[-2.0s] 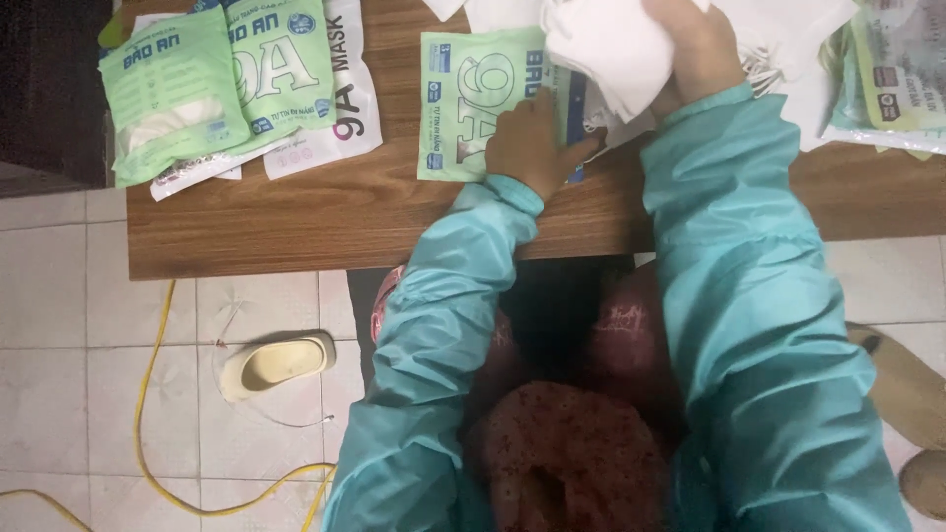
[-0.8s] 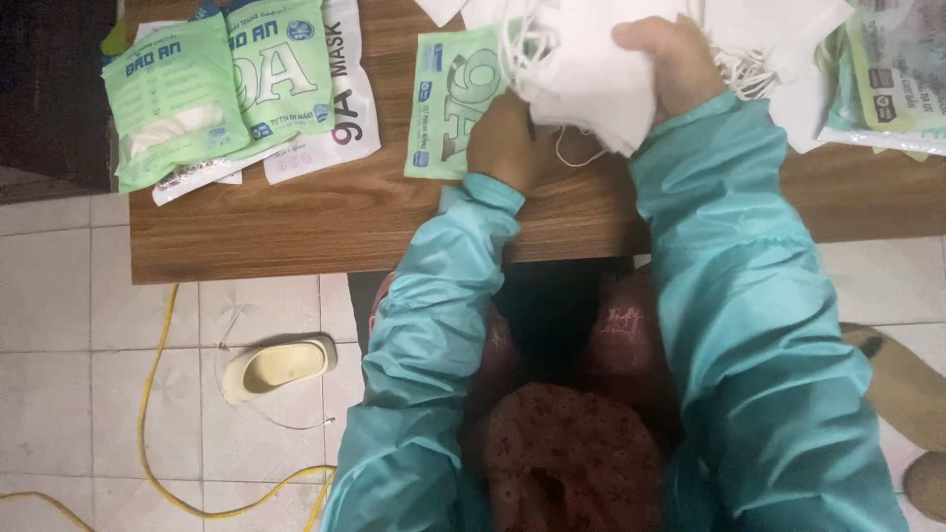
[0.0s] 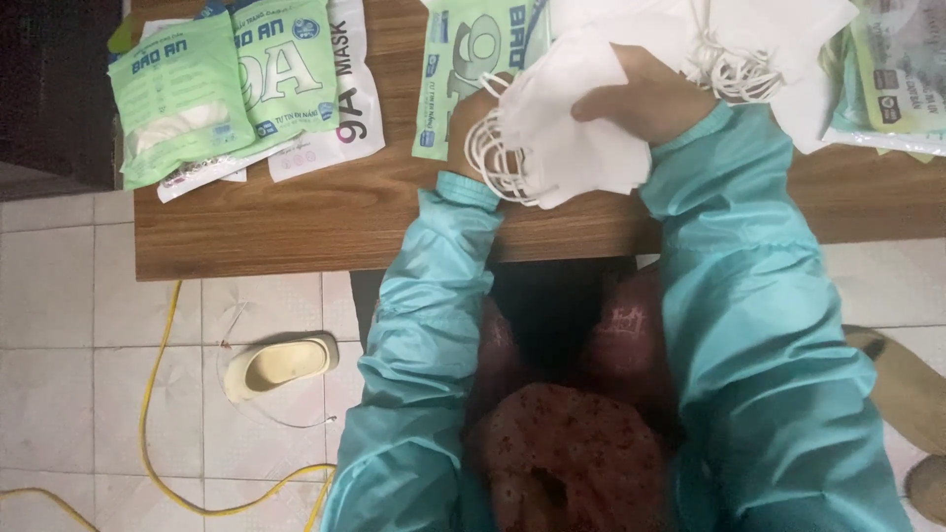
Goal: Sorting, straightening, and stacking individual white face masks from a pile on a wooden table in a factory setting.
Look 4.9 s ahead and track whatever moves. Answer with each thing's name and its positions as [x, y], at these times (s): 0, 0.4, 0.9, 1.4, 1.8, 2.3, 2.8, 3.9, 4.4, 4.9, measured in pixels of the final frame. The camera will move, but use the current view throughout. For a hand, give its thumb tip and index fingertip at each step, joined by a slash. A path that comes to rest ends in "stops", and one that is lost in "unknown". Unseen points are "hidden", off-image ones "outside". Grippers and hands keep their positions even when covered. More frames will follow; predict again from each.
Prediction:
green 9A mask bag: [476, 66] [466, 52] [460, 53] [428, 70] [444, 59] [518, 60] [559, 83] [257, 92] [255, 81] [255, 81]
thick stack of white masks: [565, 126] [569, 116] [568, 75] [554, 70] [552, 79] hidden hidden hidden hidden hidden
small stack of white masks: hidden hidden hidden hidden hidden hidden hidden [497, 106] [498, 103] [542, 85]
left hand: [526, 116]/[515, 113] [508, 88]/[508, 79] [507, 108]/[511, 71] [500, 91]/[504, 63] [510, 79]/[506, 49] [571, 120]/[573, 69] [621, 150]/[610, 100] [251, 113]/[275, 103] [319, 77]/[250, 79] [444, 54]/[431, 34]
right hand: [589, 109]/[571, 71] [586, 103]/[572, 63] [597, 57]/[583, 38] [580, 66]/[580, 26] [574, 53]/[585, 9] [573, 69]/[566, 65] [642, 42]/[639, 35] [604, 44]/[600, 40] [534, 146]/[519, 107] [585, 81]/[561, 54]

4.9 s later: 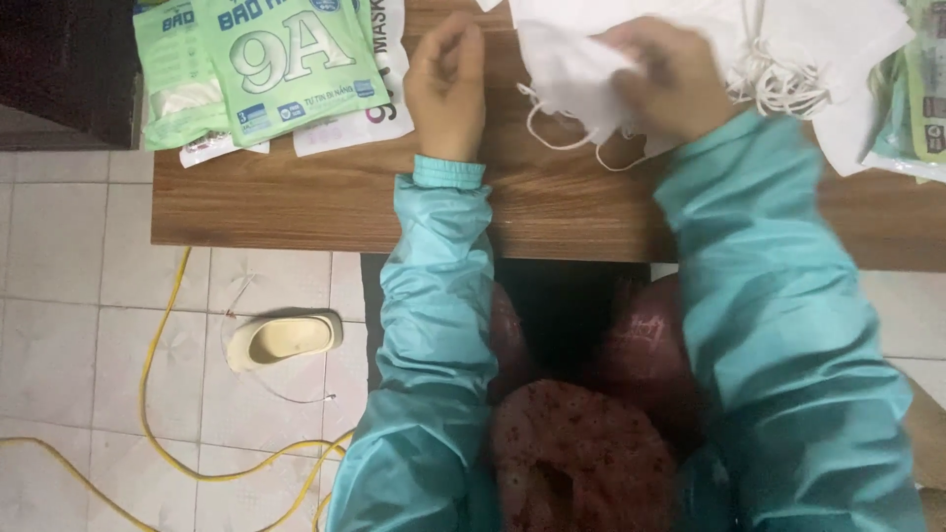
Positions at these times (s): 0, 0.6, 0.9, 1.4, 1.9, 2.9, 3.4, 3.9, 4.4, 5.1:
small stack of white masks: [579, 77] [593, 77] [585, 61] [588, 66] [577, 77] [519, 58] [520, 61] [528, 65] [553, 62] [530, 92]
left hand: [481, 38]/[469, 16] [527, 47]/[535, 33] [494, 36]/[502, 25] [521, 42]/[529, 30] [533, 53]/[539, 35] [475, 52]/[479, 22] [483, 55]/[486, 25] [500, 54]/[500, 30] [529, 54]/[533, 37] [487, 48]/[495, 20]
right hand: [622, 76]/[600, 47] [635, 73]/[638, 31] [656, 51]/[661, 2] [637, 56]/[638, 30] [617, 63]/[646, 11] [668, 84]/[716, 5] [702, 42]/[748, 7] [674, 33]/[683, 3] [541, 124]/[537, 89] [691, 82]/[735, 33]

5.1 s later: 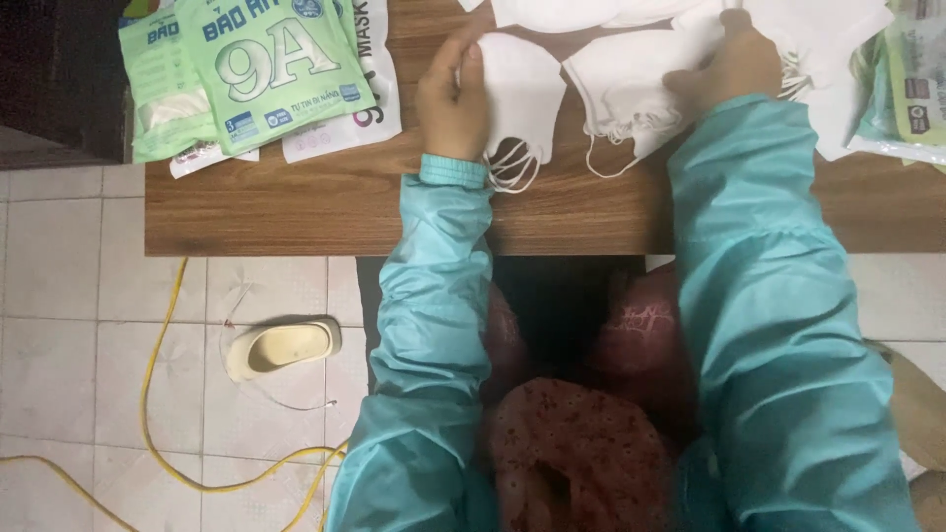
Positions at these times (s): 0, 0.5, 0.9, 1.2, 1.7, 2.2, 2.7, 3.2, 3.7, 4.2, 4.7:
small stack of white masks: [517, 92] [516, 81] [534, 87] [537, 84] [518, 65] [521, 70] [537, 87] [545, 87] [522, 75] [520, 75] [544, 94]
white face mask: [628, 74] [638, 50] [554, 80] hidden hidden hidden hidden hidden hidden hidden hidden
white face mask: hidden hidden hidden hidden [629, 79] [642, 68] [590, 82] hidden hidden hidden hidden
white face mask: hidden hidden hidden hidden hidden hidden hidden hidden [628, 82] [637, 72] [558, 77]
left hand: [473, 49]/[480, 21] [473, 49]/[477, 22] [514, 47]/[516, 25] [514, 61]/[511, 27] [475, 51]/[481, 24] [481, 52]/[484, 28] [521, 57]/[521, 34] [506, 61]/[511, 34] [479, 57]/[487, 28] [486, 61]/[492, 29] [530, 57]/[529, 35]
right hand: [678, 77]/[721, 27] [680, 31]/[705, 37] [565, 75]/[571, 53] [550, 105]/[551, 71] [663, 91]/[711, 34] [707, 32]/[713, 26] [614, 40]/[608, 32] [595, 58]/[593, 38] [673, 90]/[713, 45] [700, 50]/[708, 42] [550, 93]/[556, 67]

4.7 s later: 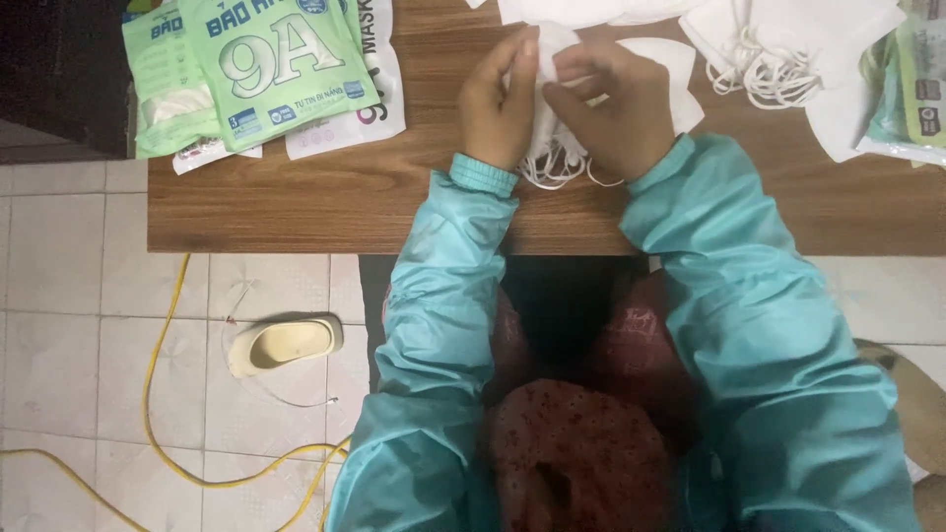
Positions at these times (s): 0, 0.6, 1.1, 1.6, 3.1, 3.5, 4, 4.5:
small stack of white masks: [547, 92] [531, 67] [529, 71] [542, 82] [539, 77] [543, 86] [535, 71] [529, 81]
white face mask: hidden [626, 83] [631, 73] [574, 81] hidden hidden hidden hidden
left hand: [533, 54]/[532, 31] [499, 54]/[509, 31] [500, 58]/[508, 35] [561, 63]/[538, 41] [511, 63]/[517, 36] [522, 62]/[519, 40] [503, 61]/[510, 36] [506, 66]/[514, 43]
right hand: [553, 91]/[560, 64] [662, 79]/[703, 41] [693, 48]/[698, 53] [590, 56]/[589, 50] [636, 42]/[645, 36] [564, 105]/[561, 72] [668, 94]/[702, 59] [667, 83]/[677, 56]

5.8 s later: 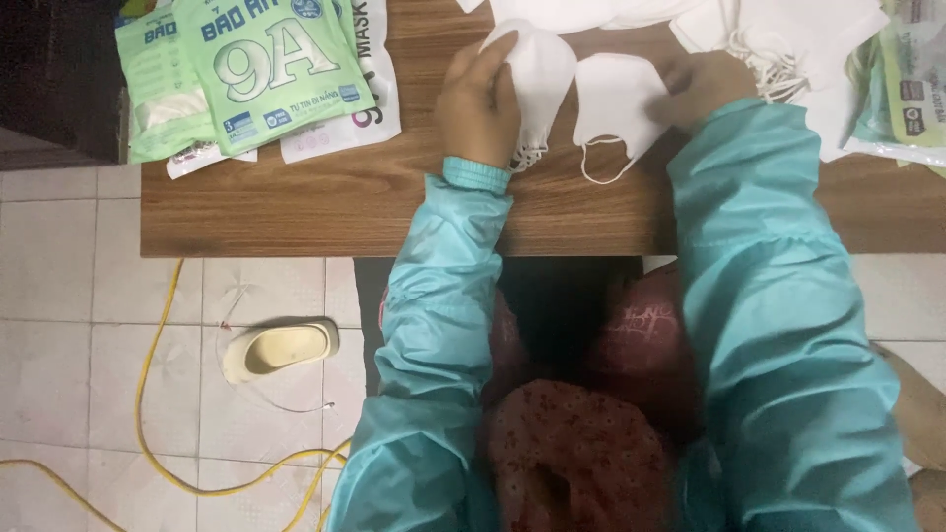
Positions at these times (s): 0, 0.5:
small stack of white masks: [537, 80] [554, 100]
white face mask: [621, 100] [571, 95]
left hand: [504, 71]/[512, 37] [548, 73]/[540, 58]
right hand: [659, 112]/[677, 102] [565, 98]/[572, 43]

